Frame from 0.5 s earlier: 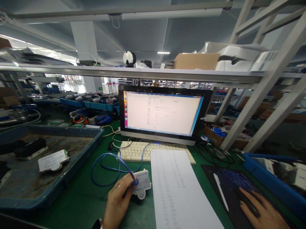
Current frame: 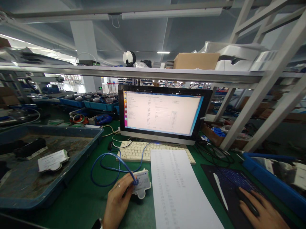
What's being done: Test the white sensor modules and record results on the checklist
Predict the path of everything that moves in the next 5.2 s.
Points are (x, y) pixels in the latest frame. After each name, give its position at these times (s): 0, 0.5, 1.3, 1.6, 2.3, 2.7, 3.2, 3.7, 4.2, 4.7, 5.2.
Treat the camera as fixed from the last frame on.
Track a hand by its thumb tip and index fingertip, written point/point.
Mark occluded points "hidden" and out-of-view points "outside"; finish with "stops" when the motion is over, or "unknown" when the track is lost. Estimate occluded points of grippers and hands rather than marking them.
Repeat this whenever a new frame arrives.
blue probe with cable: (134, 181) (132, 181) (111, 199) stops
white pen: (220, 191) (220, 191) (210, 179) (199, 187) (199, 189) (199, 188) (200, 188) (209, 192) (196, 200) (203, 189) (207, 188)
left hand: (132, 186)/(137, 178) (129, 186)/(132, 178) (149, 227)/(151, 213) outside/(164, 223) outside/(164, 226) outside/(164, 223) outside/(164, 226) outside/(164, 226) (158, 222)/(160, 219) outside/(160, 224) outside/(165, 224)
right hand: (248, 206)/(241, 200) (237, 197)/(238, 196) (193, 179)/(196, 181) (184, 185)/(189, 190) (185, 186)/(191, 195) (185, 187)/(191, 195) (186, 186)/(192, 195) (192, 177)/(193, 178) (185, 202)/(183, 182) (190, 178)/(185, 174) (192, 183)/(197, 188)

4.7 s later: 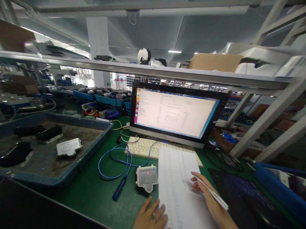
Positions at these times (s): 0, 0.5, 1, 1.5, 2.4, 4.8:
white pen: (211, 192) (216, 192) (211, 195) (212, 195) (213, 195) (221, 178)
right hand: (198, 180)/(192, 175) (199, 184)/(204, 191) (198, 189)/(203, 196) (198, 189)/(204, 197) (199, 189)/(206, 196) (262, 190)/(258, 200)

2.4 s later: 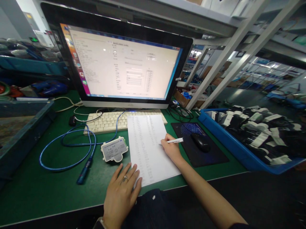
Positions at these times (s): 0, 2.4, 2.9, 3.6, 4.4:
white and black sensor module: hidden hidden (269, 137) (191, 127) (113, 155)
white pen: (172, 141) (178, 128) stops
right hand: (163, 141)/(167, 144) (201, 128)/(198, 135) (248, 125)/(265, 129) (189, 135)/(196, 119) (122, 159)/(115, 136)

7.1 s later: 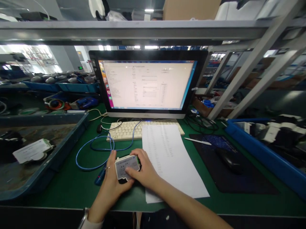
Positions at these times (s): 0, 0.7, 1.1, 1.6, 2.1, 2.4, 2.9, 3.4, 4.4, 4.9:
left hand: (130, 175)/(115, 152) (129, 171)/(121, 156) (129, 172)/(122, 157) (129, 172)/(122, 156) (130, 172)/(121, 156) stops

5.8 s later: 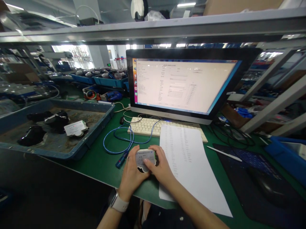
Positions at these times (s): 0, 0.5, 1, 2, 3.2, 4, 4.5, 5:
blue probe with cable: (121, 160) (123, 157) (124, 147) (138, 150) (138, 159) stops
black computer mouse: (267, 186) (267, 186) (267, 186) (267, 186) (267, 186) (259, 180) stops
left hand: (147, 166)/(139, 146) (124, 161)/(125, 157) (129, 151)/(121, 141) (137, 156)/(135, 148) (135, 162)/(140, 155) stops
right hand: (146, 160)/(148, 150) (150, 159)/(150, 147) (141, 173)/(146, 147) (143, 170)/(148, 145) (168, 166)/(177, 142) (251, 177)/(252, 168) stops

